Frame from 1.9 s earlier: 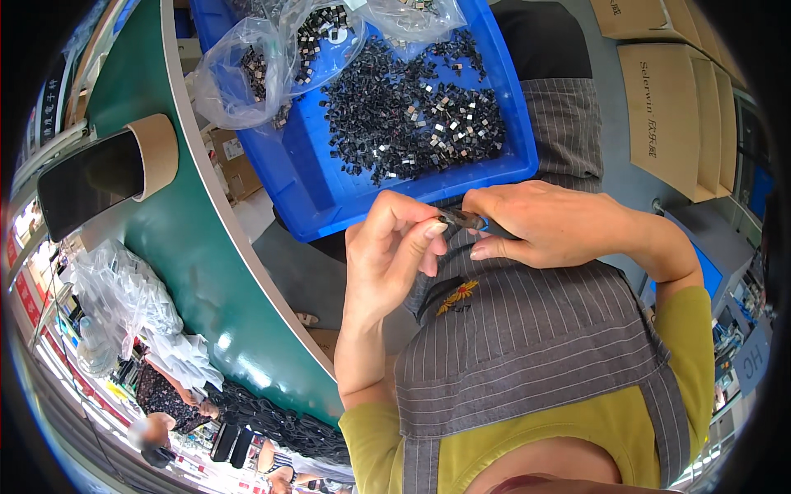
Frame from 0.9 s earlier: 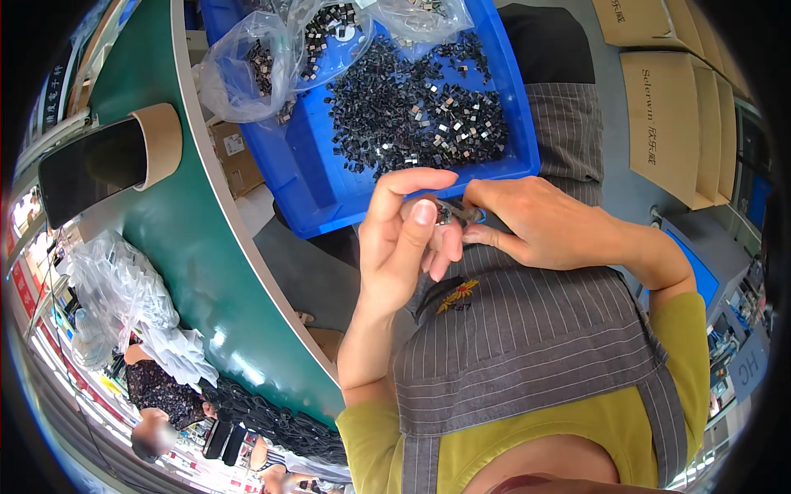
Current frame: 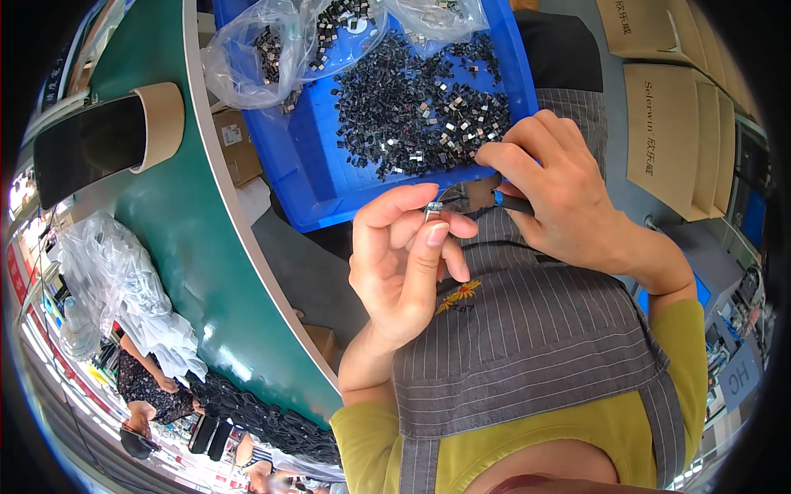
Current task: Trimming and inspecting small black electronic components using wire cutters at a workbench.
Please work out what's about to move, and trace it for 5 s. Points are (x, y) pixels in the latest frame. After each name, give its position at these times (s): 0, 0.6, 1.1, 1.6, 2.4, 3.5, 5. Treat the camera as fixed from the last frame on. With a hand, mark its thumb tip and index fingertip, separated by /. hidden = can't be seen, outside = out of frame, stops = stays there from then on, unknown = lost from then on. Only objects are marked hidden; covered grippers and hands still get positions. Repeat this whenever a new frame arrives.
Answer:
wire cutters with black and blue handles: (497, 196) (499, 199) (496, 208) (493, 213) (496, 204) (499, 228) (494, 234)
small black and silver component: (433, 210) (437, 213) (437, 219) (439, 212) (438, 211) (446, 218) (458, 222)
left hand: (434, 225)/(418, 182) (443, 223)/(429, 186) (443, 225)/(431, 192) (440, 223)/(432, 186) (446, 215)/(435, 185) (434, 218)/(440, 189) (462, 219)/(452, 151)
right hand: (520, 184)/(491, 155) (522, 184)/(497, 157) (497, 201)/(505, 185) (489, 231)/(500, 197) (502, 197)/(507, 182) (490, 253)/(494, 239) (489, 270)/(493, 250)

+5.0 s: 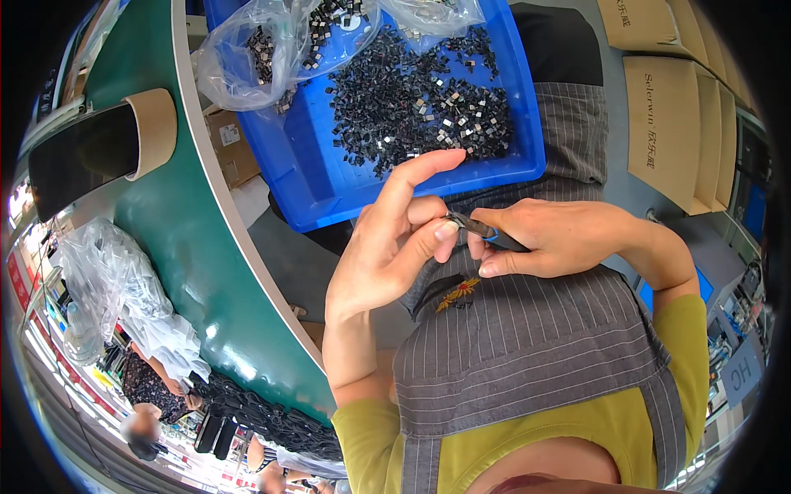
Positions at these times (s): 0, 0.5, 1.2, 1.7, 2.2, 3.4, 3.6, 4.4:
wire cutters with black and blue handles: (491, 233) (495, 220) (505, 219) (500, 211) (496, 186) (508, 164) (506, 165) (459, 404)
small black and silver component: (452, 222) (447, 207) (456, 218) (455, 206) (464, 199) (459, 198) (457, 194) hidden
left hand: (456, 219)/(445, 149) (449, 205)/(454, 199) (453, 219)/(453, 212) (454, 210)/(446, 205) (450, 200)/(446, 181) (441, 188)/(450, 182) (441, 185)/(453, 180) outside
right hand: (485, 270)/(490, 249) (482, 250)/(488, 229) (503, 247)/(503, 214) (496, 246)/(504, 216) (479, 213)/(489, 219) (482, 202)/(481, 204) (482, 198)/(479, 205) outside/(437, 402)

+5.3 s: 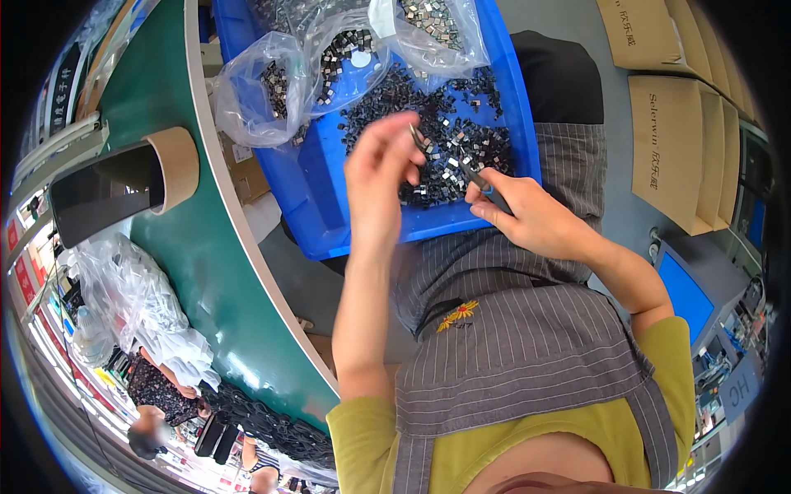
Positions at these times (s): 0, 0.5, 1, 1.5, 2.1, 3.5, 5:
wire cutters with black and blue handles: (487, 189) (488, 256) (487, 256) (494, 252) (493, 249) (492, 232) (483, 264)
small black and silver component: (418, 137) (447, 264) (442, 259) (454, 256) (455, 250) (472, 239) (444, 269)
left hand: (407, 131)/(408, 121) (449, 270)/(434, 249) (434, 269)/(417, 255) (454, 261)/(446, 243) (454, 259)/(448, 238) (462, 239)/(475, 213) (434, 271)/(426, 257)
right hand: (475, 205)/(478, 193) (470, 268)/(461, 240) (468, 266)/(457, 234) (474, 259)/(462, 227) (475, 259)/(465, 224) (482, 246)/(480, 222) (474, 286)/(473, 265)

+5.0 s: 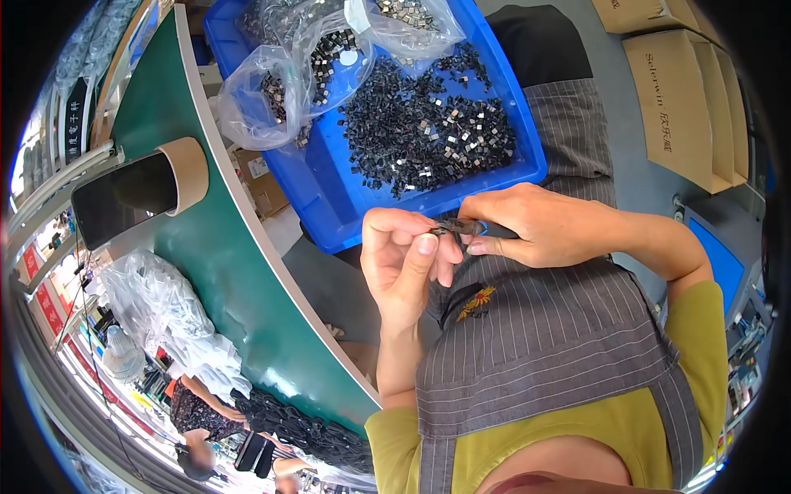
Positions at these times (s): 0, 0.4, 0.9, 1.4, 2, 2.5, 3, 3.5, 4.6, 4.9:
wire cutters with black and blue handles: (483, 228) (482, 221) (485, 227) (488, 222) (487, 215) (489, 222) (486, 218) (493, 206) (489, 210) (488, 221)
small black and silver component: (438, 231) (435, 220) (441, 222) (444, 216) (448, 209) (449, 221) (438, 215) (427, 220) (432, 224) (432, 224)
left hand: (428, 234)/(418, 221) (428, 224)/(418, 213) (437, 224)/(426, 216) (441, 220)/(431, 208) (437, 206)/(435, 199) (434, 211)/(444, 190) (429, 215)/(432, 195) (422, 227)/(414, 195) (432, 229)/(421, 201) (429, 228)/(428, 201)
right hand: (476, 251)/(475, 232) (475, 242)/(471, 220) (479, 252)/(480, 231) (478, 246)/(484, 223) (472, 238)/(489, 239) (478, 243)/(479, 219) (479, 241)/(476, 218) (509, 197)/(482, 174) (498, 201)/(491, 186) (494, 233)/(490, 213)

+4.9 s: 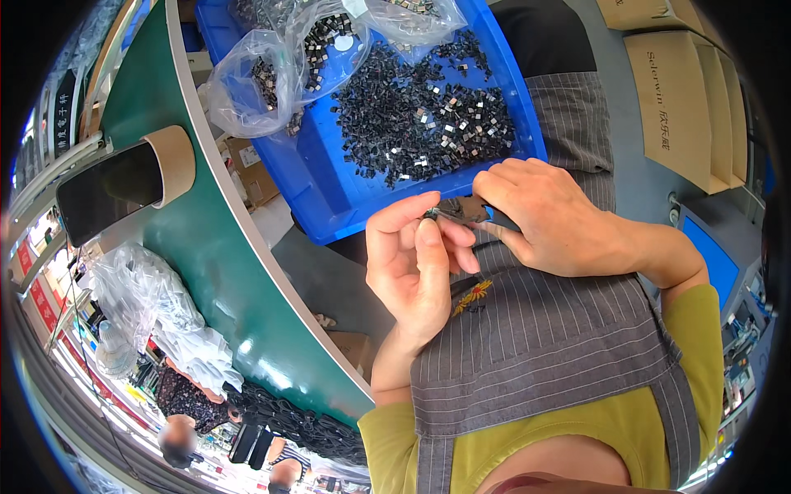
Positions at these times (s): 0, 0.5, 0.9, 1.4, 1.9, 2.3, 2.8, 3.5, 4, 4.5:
left hand: (426, 219)/(426, 190) (434, 220)/(425, 186) (445, 225)/(431, 188) (428, 226)/(428, 191) (438, 231)/(428, 192) (446, 229)/(429, 193) (444, 231)/(428, 196) (428, 225)/(431, 193) (434, 233)/(430, 198) (440, 228)/(434, 194)
right hand: (492, 224)/(490, 203) (497, 192)/(494, 180) (500, 200)/(497, 189) (490, 223)/(493, 199) (510, 198)/(505, 184) (506, 195)/(504, 184) (505, 208)/(499, 192) (505, 200)/(499, 186) (502, 209)/(503, 197) (513, 212)/(493, 179)

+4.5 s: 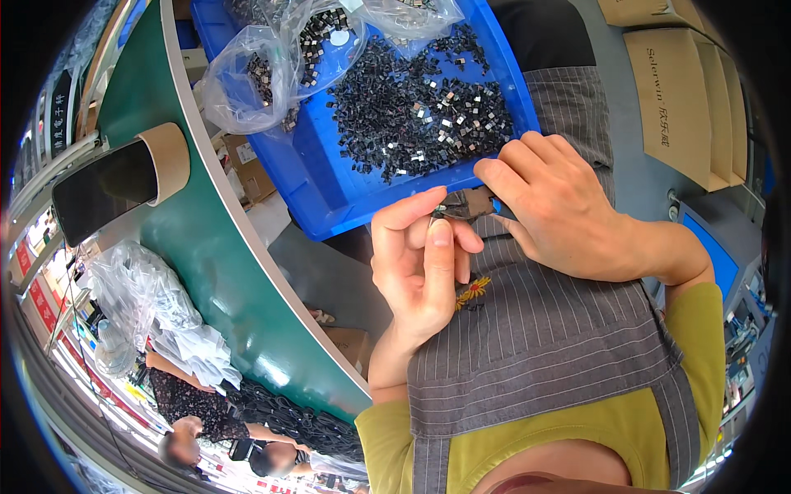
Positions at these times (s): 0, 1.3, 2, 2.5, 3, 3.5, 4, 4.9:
wire cutters with black and blue handles: (496, 204) (493, 210) (495, 197) (492, 220) (493, 221) (497, 225) stops
left hand: (438, 221)/(432, 187) (436, 221)/(435, 187) (442, 213)/(434, 182) (438, 217)/(432, 186) (427, 223)/(429, 186) (433, 227)/(420, 204) stops
right hand: (512, 206)/(492, 172) (494, 210)/(501, 190) (507, 184)/(507, 177) (486, 242)/(493, 218) (482, 246)/(485, 219) (487, 251)/(479, 227) (489, 253)/(482, 233) (486, 257)/(484, 250)

